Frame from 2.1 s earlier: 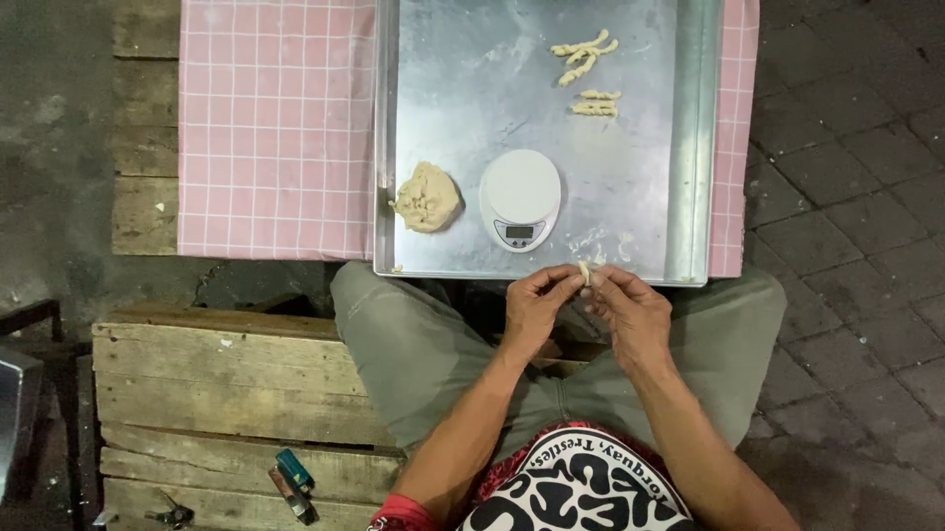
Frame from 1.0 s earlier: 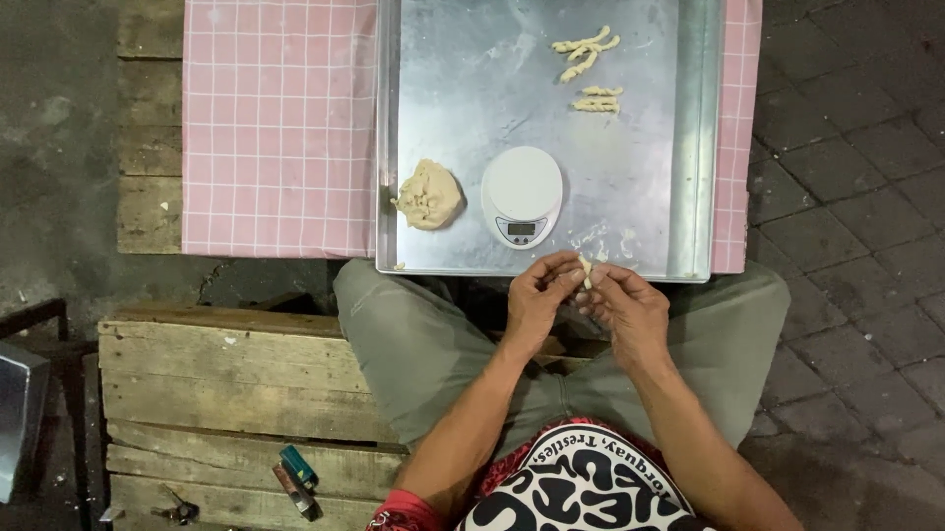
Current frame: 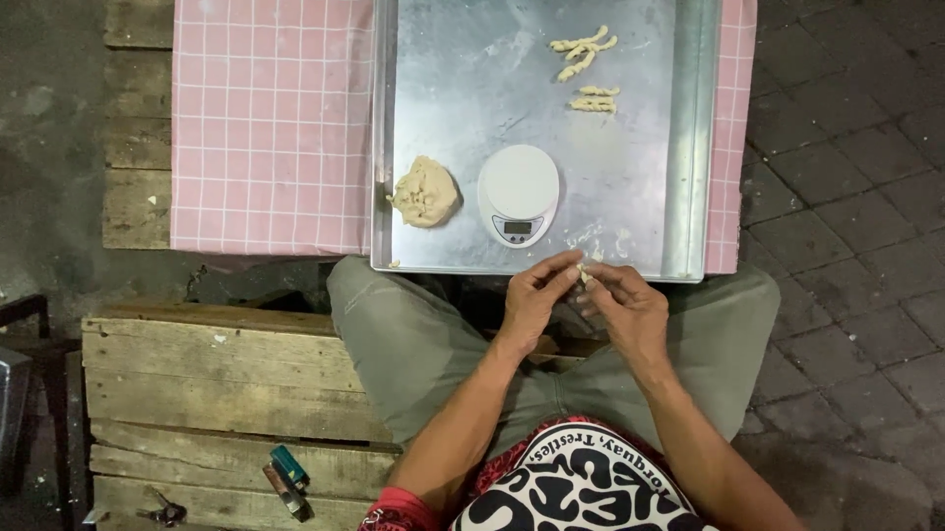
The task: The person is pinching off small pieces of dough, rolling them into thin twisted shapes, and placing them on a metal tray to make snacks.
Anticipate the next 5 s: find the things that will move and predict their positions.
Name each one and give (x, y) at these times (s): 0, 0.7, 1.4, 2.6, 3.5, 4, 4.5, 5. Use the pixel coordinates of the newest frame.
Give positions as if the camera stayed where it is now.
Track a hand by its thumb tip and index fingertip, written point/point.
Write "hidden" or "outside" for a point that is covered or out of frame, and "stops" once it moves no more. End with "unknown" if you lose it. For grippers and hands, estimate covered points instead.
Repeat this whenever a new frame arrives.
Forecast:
small twisted dough piece: (583, 273) (594, 276) (605, 117) (599, 120) (599, 120) hidden hidden hidden
small twisted dough piece: (598, 90) (598, 90) (598, 90) (598, 90) (598, 90) (607, 93) (639, 58) (651, 57)
left hand: (580, 270)/(578, 254) (577, 271)/(578, 263) (568, 273)/(569, 263) (577, 268)/(579, 258) (597, 142)/(600, 122) (601, 123)/(603, 118) (644, 65)/(640, 59) (649, 69)/(647, 49)
right hand: (589, 279)/(588, 267) (599, 285)/(605, 270) (618, 127)/(620, 120) (690, 173)/(731, 153) (689, 172)/(715, 174) stops

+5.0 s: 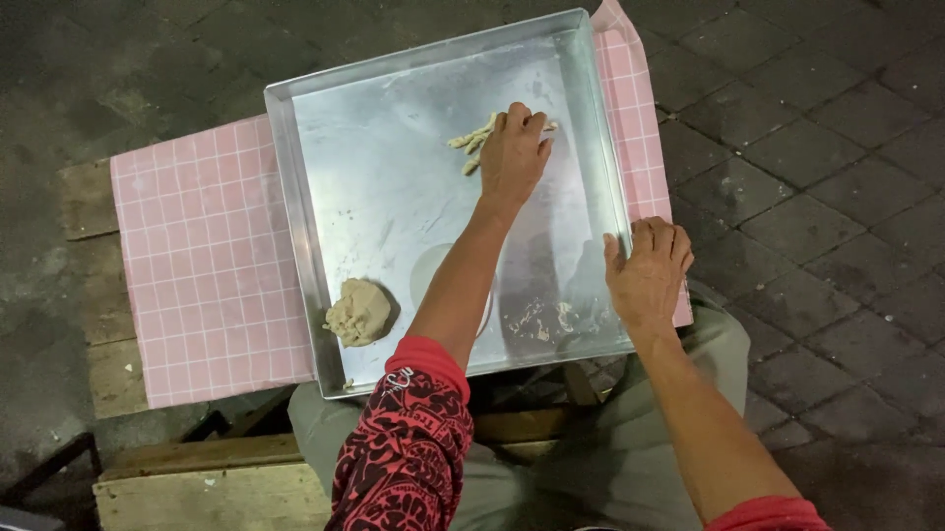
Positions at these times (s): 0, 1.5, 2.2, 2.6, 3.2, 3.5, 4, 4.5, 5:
bunch of twisted dough strands: (475, 142) (488, 132) (495, 128) (499, 130) (510, 179) (510, 179) (485, 185) (350, 231) (336, 240)
left hand: (547, 139)/(539, 122) (487, 153)/(481, 152) (498, 138)/(493, 139) (499, 142)/(487, 136) (511, 183)/(504, 173) (504, 193)/(502, 169) (477, 201)/(472, 190) (342, 250)/(333, 226) (344, 332)/(325, 310)

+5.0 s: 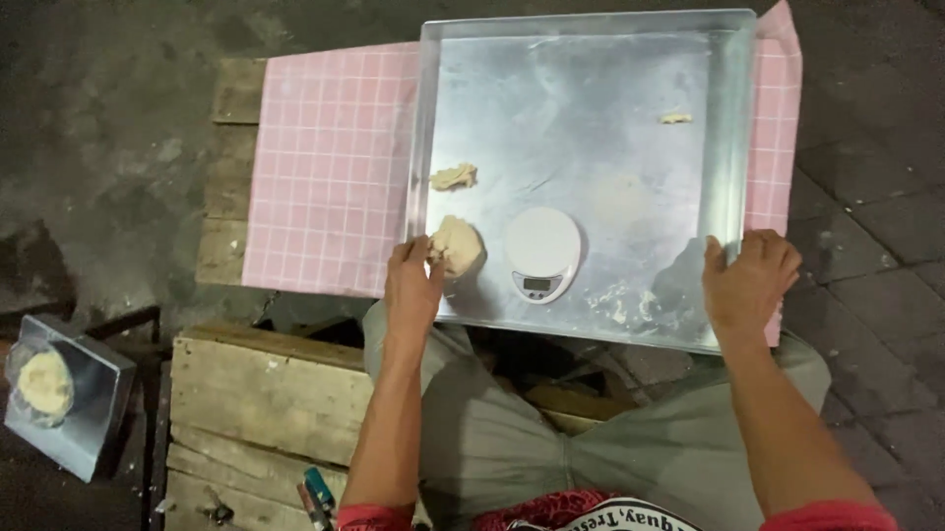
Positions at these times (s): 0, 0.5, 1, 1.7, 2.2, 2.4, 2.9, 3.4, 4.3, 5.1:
small pinch of dough: hidden (430, 245) (515, 245) (575, 302) (536, 294) (543, 299) (560, 313) (579, 327) stops
left hand: (439, 261)/(426, 236) (431, 244)/(428, 239) (517, 249)/(510, 236) (578, 298)/(575, 290) (540, 299)/(539, 291) (561, 322)/(555, 306) (560, 318)/(555, 316) (572, 327)/(573, 317) (576, 332)/(580, 321) (580, 325)/(580, 316)
right hand: (715, 242)/(747, 236) (714, 241)/(747, 237) (714, 242)/(747, 236) (576, 313)/(578, 295) (541, 272)/(549, 262) (471, 260)/(469, 248) (519, 276)/(521, 269) (577, 332)/(588, 315) (578, 341)/(580, 322) (583, 335)/(586, 326)

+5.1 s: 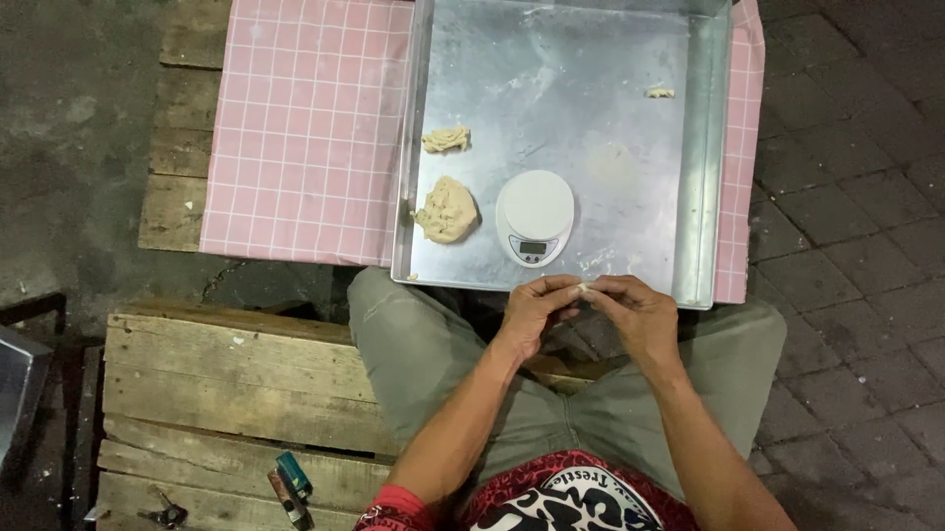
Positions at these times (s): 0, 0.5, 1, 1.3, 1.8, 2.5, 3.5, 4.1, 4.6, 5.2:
small pinch of dough: (583, 288) (586, 288) (584, 288) (583, 291) hidden hidden (601, 308) hidden hidden hidden
left hand: (579, 287)/(575, 279) (579, 287)/(580, 284) (575, 285)/(579, 289) (577, 282)/(582, 291) (589, 287)/(592, 297) (576, 296)/(596, 293) (597, 286)/(605, 283) (617, 225)/(620, 224) (664, 199)/(631, 151) (681, 240)/(639, 185)
right hand: (588, 292)/(591, 284) (587, 295)/(591, 279) (586, 296)/(590, 279) (582, 300)/(587, 282) (577, 301)/(589, 280) (581, 307)/(588, 230) (609, 256)/(634, 200) (708, 207)/(753, 206) stops

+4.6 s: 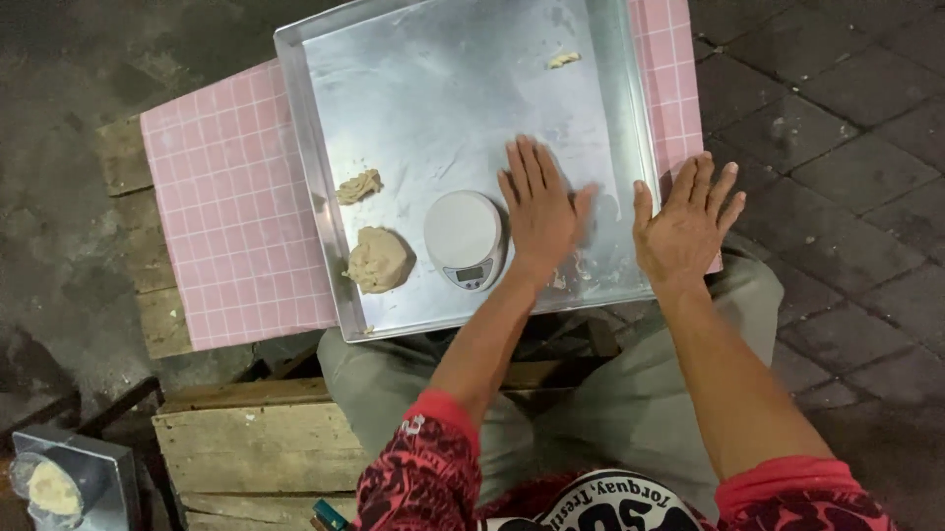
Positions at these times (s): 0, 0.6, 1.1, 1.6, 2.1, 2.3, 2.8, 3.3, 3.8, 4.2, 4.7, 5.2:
small pinch of dough: hidden hidden hidden hidden hidden hidden (554, 175) (551, 236) (548, 307) (541, 322) (537, 325) (529, 330)
left hand: (592, 186)/(539, 146) (618, 229)/(557, 180) (606, 147)/(543, 101) (603, 121)/(545, 75) (606, 128)/(550, 78) (622, 180)/(572, 125) (538, 139)/(520, 108) (553, 197)/(551, 194) (544, 332)/(543, 325) (531, 334)/(532, 323) stops
right hand: (637, 185)/(692, 163) (638, 186)/(689, 165) (642, 189)/(690, 164) (642, 187)/(690, 167) (643, 187)/(689, 167) (641, 187)/(688, 169) (644, 188)/(685, 171) (642, 202)/(667, 181) (564, 307)/(565, 309) (556, 323)/(557, 321) (548, 329)/(554, 323) (537, 335)/(542, 328)

